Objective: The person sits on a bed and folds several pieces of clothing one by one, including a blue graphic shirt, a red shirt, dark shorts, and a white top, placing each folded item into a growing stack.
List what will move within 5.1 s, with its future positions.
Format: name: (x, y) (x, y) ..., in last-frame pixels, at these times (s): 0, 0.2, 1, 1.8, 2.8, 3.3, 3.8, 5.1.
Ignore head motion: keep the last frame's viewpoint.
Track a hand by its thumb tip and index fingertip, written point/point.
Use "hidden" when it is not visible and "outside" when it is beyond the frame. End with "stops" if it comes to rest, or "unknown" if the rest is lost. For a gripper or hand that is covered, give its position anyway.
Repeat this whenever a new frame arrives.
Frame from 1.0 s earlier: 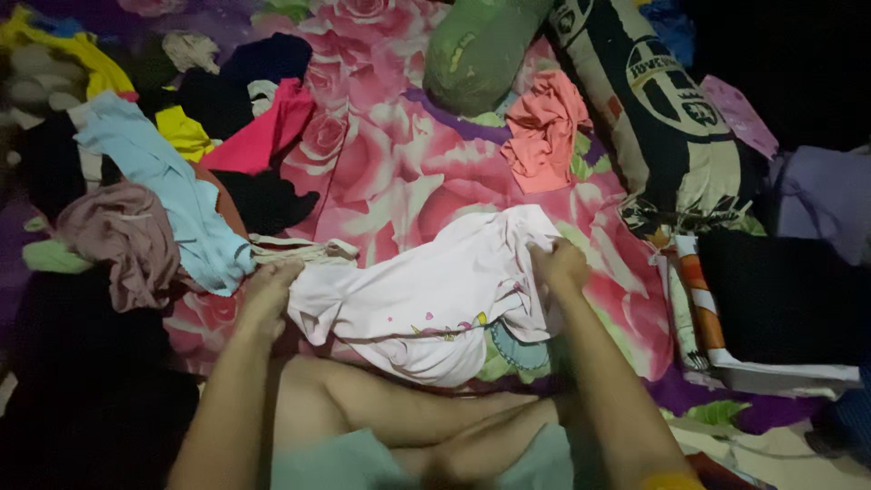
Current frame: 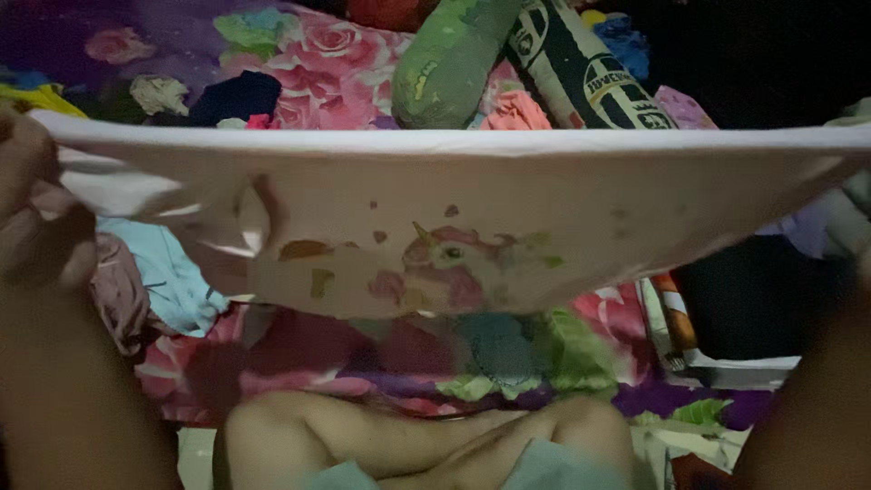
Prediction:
pale pink unicorn shirt: (449, 211) (441, 284) (431, 271) (426, 280) (437, 286) (438, 273) (430, 286) (428, 250)
left hand: (138, 156)/(114, 148) (217, 139)/(193, 131) (289, 317)/(253, 320) (293, 327)/(289, 326) (292, 350)/(281, 345) (240, 310)/(240, 328) (238, 344)/(228, 354) (268, 267)/(266, 269)
right hand: (815, 159)/(803, 151) (721, 158)/(713, 158) (631, 335)/(630, 338) (577, 332)/(595, 336) (611, 364)/(621, 373) (688, 311)/(682, 309) (647, 353)/(636, 334) (576, 270)/(573, 264)

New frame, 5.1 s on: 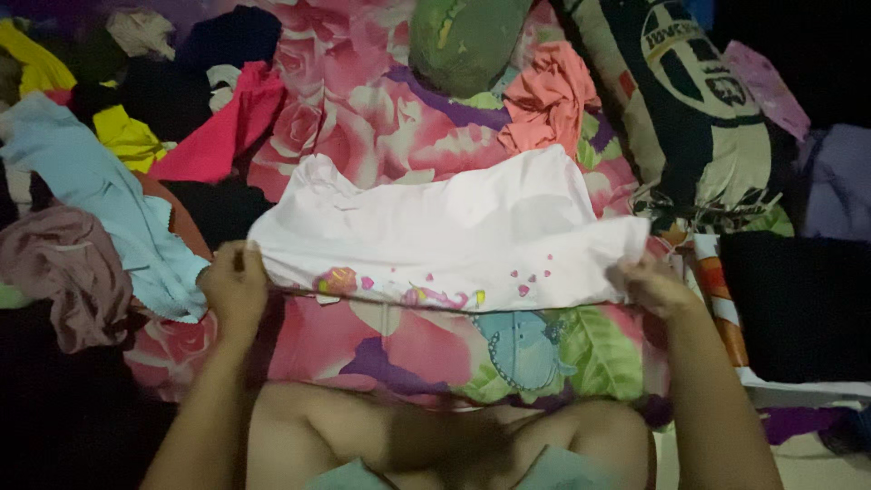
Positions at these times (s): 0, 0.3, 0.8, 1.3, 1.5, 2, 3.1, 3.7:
pale pink unicorn shirt: (442, 238) (440, 229) (431, 226) (486, 233) (515, 257) (552, 149) (495, 106) (451, 279)
left hand: (252, 251)/(249, 253) (237, 252)/(240, 252) (236, 199)/(240, 194) (220, 150)/(223, 135) (212, 143)/(215, 146) (210, 76)/(198, 50) (112, 66)/(113, 0) (233, 287)/(231, 284)
right hand: (611, 270)/(606, 260) (625, 259)/(620, 247) (619, 258)/(610, 245) (818, 177)/(794, 179) (859, 163)/(808, 168) outside/(845, 105) outside/(867, 89) (663, 311)/(673, 335)

